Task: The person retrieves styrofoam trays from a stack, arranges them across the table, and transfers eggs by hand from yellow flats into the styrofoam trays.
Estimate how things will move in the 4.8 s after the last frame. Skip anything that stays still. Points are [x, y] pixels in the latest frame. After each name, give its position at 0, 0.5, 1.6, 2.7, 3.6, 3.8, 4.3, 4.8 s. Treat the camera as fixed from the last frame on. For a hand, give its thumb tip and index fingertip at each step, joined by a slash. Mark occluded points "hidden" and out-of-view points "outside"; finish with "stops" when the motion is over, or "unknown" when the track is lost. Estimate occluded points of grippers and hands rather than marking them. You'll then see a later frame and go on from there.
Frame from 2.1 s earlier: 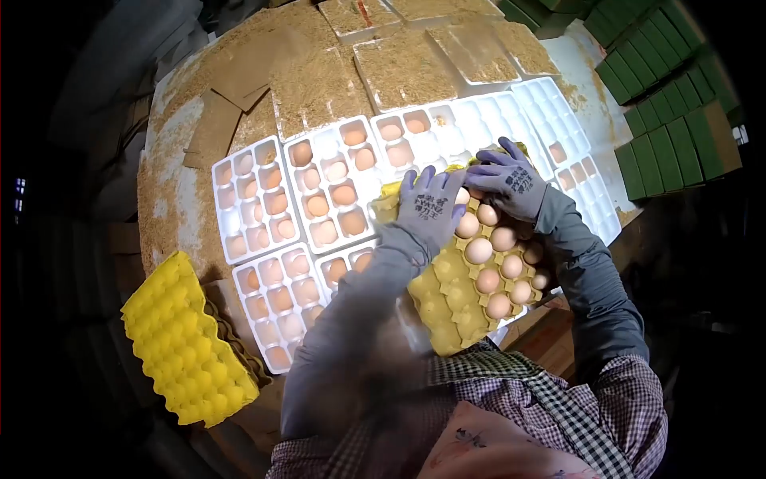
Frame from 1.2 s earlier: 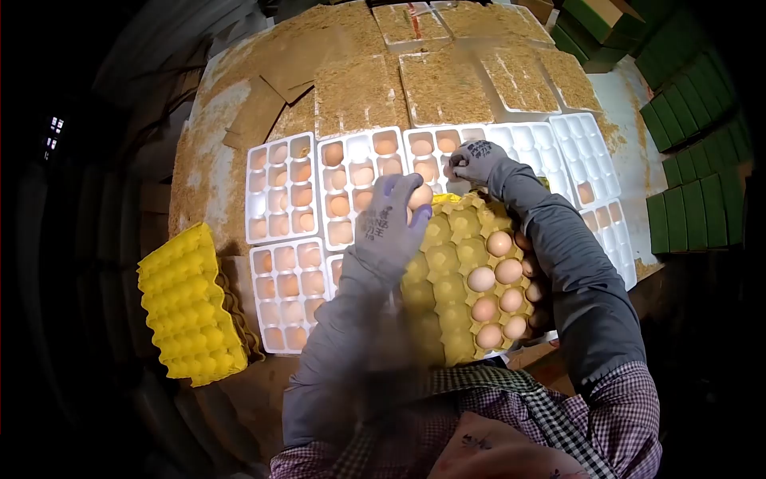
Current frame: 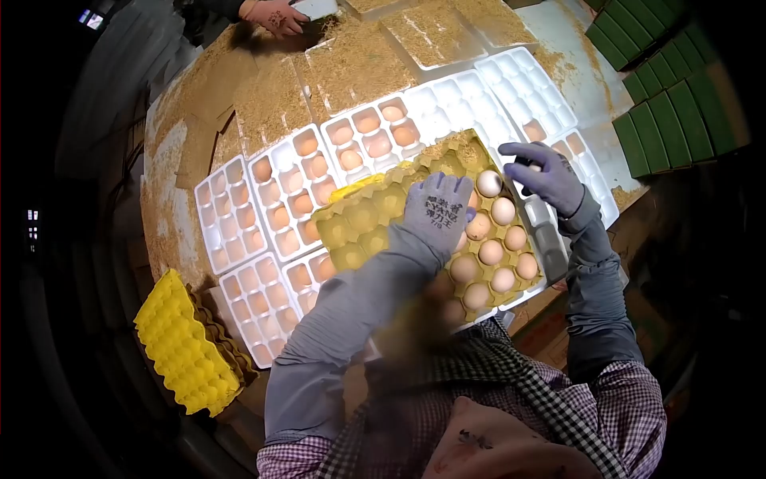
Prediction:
left hand: [475, 213]/[468, 193] [432, 214]/[425, 185] [446, 97]/[439, 75] [491, 217]/[489, 181] [509, 114]/[507, 98] [517, 184]/[520, 163] [439, 300]/[438, 277] [452, 325]/[451, 311]
right hand: [513, 173]/[506, 157] [531, 211]/[515, 178] [493, 108]/[482, 85] [539, 194]/[533, 163] [575, 169]/[567, 154] [549, 263]/[542, 240] [523, 290]/[508, 273] [486, 311]/[469, 288]

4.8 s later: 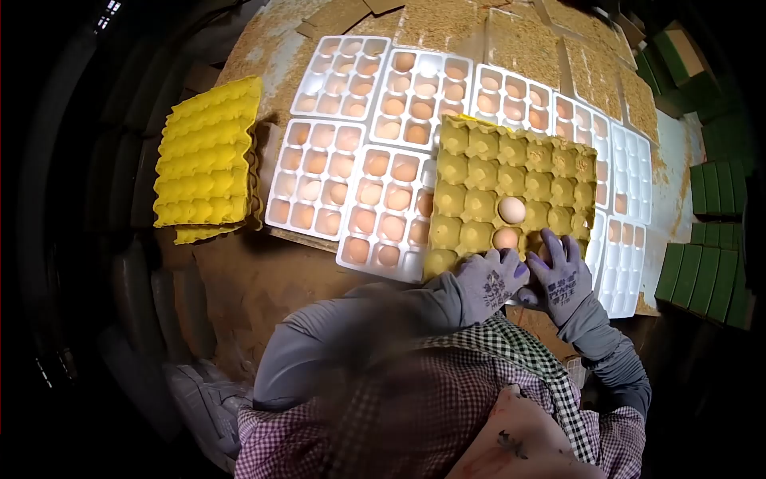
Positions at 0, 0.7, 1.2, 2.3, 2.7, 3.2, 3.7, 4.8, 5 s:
olive-yellow egg flat: [512, 198] [512, 198] [512, 198] [512, 198] [512, 198] [512, 198] [512, 198] [213, 145] [216, 141]
pale egg: [512, 211] [512, 211] [512, 211] [512, 211] [512, 211] [599, 195] hidden hidden hidden
left hand: [499, 285]/[507, 272] [326, 75]/[319, 66] [414, 63]/[407, 47] [642, 159]/[645, 150] [535, 223]/[542, 191] [517, 254]/[523, 230] [590, 233]/[587, 228] [198, 209]/[185, 212] [200, 207]/[190, 210]
right hand: [532, 292]/[537, 259] [428, 65]/[435, 50] [572, 92]/[583, 90] [671, 231]/[668, 220] [597, 260]/[603, 235] [610, 214]/[606, 196] [642, 246]/[640, 233] [443, 206]/[436, 169] [385, 230]/[376, 202]

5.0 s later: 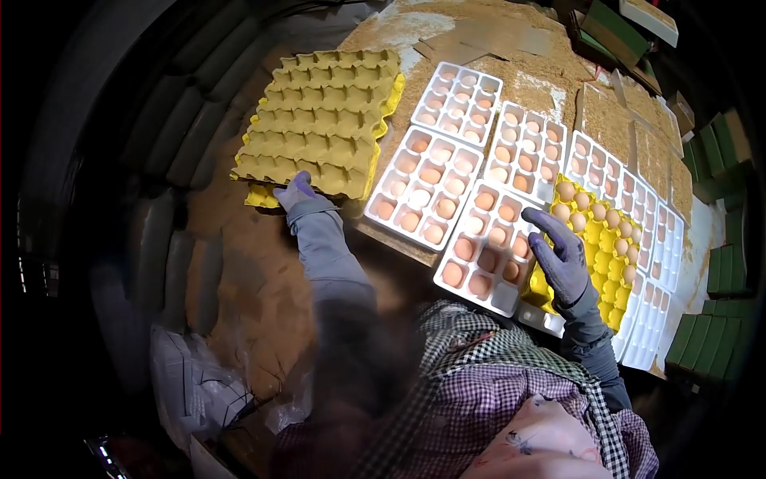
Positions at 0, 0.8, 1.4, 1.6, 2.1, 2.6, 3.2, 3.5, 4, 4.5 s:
olive-yellow egg flat: [318, 120] [373, 40] stops
yellow egg flat: [592, 254] [583, 260] [640, 294] [625, 310] [619, 306] stops
left hand: [301, 174]/[282, 174] [541, 240]/[527, 217] [613, 307]/[612, 274] [605, 322]/[604, 289] [618, 289]/[624, 265] [614, 259]/[621, 242] [586, 211]/[582, 192] [590, 189]/[591, 171] [637, 277]/[647, 259] [665, 282]/[668, 265]
right hand: [536, 241]/[530, 216] [632, 275]/[645, 270] [679, 302]/[679, 293] [662, 317]/[670, 306] [650, 300]/[653, 281] [633, 273]/[635, 250] [597, 205]/[592, 192] [631, 211]/[628, 194] [649, 285]/[652, 261] [676, 284]/[676, 276]

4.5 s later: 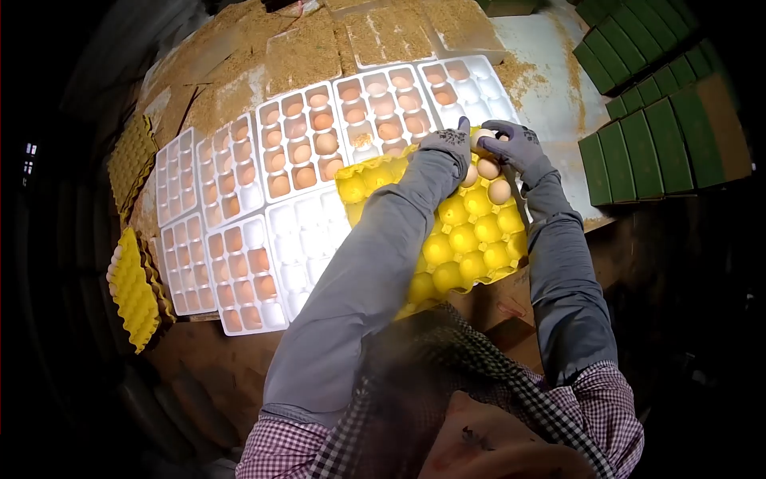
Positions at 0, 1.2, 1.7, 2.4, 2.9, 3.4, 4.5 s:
yellow egg flat: [440, 222] [440, 222] [440, 222] [438, 204] [166, 182] [108, 142] [140, 151]
pair of eggs: [112, 282] [112, 282] [112, 282] [112, 282] [112, 282] [112, 282] [89, 305]
left hand: [468, 152]/[464, 126] [273, 232]/[257, 218] [256, 232]/[252, 218] [388, 284]/[376, 267] [159, 328]/[136, 323] [113, 328]/[104, 326] [83, 310]/[84, 297]
right hand: [490, 140]/[490, 128] [297, 224]/[291, 210] [300, 267]/[279, 249] [332, 255]/[322, 234] [152, 305]/[109, 259] [85, 217]/[93, 190] [111, 270]/[111, 264]

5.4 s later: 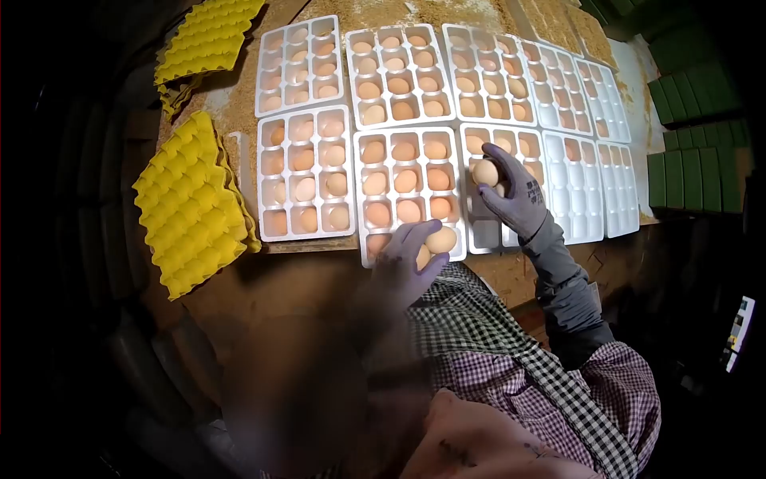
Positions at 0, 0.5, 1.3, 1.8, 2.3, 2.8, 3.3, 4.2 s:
yellow egg flat: [188, 206] [188, 206] [187, 89] [208, 32] stops
left hand: [439, 254]/[432, 224] [498, 260]/[503, 232] [129, 250]/[117, 243] [204, 264]/[183, 243] [206, 232]/[194, 210] [212, 213]/[196, 181] [328, 225]/[299, 189] [569, 191]/[572, 170]
right hand: [483, 185]/[482, 148] [510, 212]/[508, 196] [202, 119]/[211, 85] [195, 210]/[189, 194] [214, 216]/[207, 202] [222, 188]/[211, 169] [464, 158]/[485, 137] [600, 131]/[594, 119]

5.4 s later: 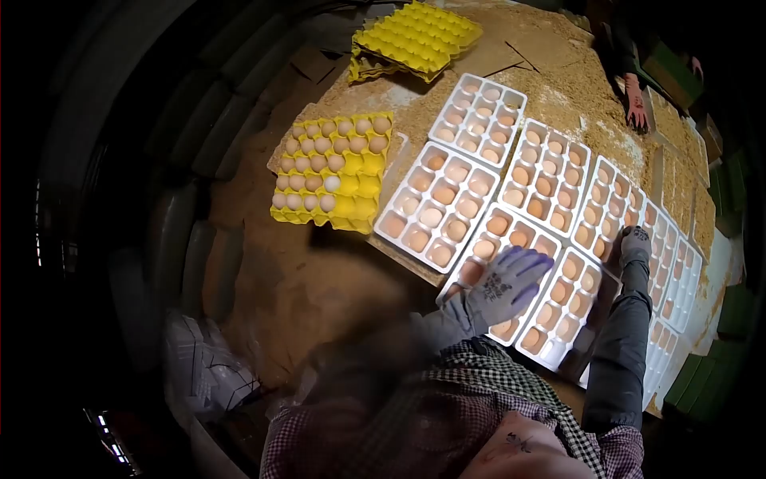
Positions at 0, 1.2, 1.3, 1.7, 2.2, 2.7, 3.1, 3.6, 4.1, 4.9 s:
yellow egg flat: [333, 170] [333, 170] [333, 170] [333, 170] [333, 170] [333, 170] [333, 170] [333, 170] [334, 167] [523, 218]
left hand: [536, 292]/[550, 262] [357, 140]/[359, 115] [364, 143]/[367, 121] [404, 147]/[398, 131] [680, 308]/[689, 293] [707, 279]/[711, 265] [685, 325]/[694, 305] [386, 193]/[361, 175] [277, 173]/[285, 182] [459, 254]/[465, 220]
right hand: [627, 231]/[626, 231] [374, 137]/[378, 118] [378, 135]/[379, 118] [628, 278]/[641, 270] [697, 287]/[703, 276] [703, 323]/[703, 316] [707, 350]/[709, 340] [562, 241]/[554, 214] [371, 172]/[383, 152] [566, 257]/[574, 225]

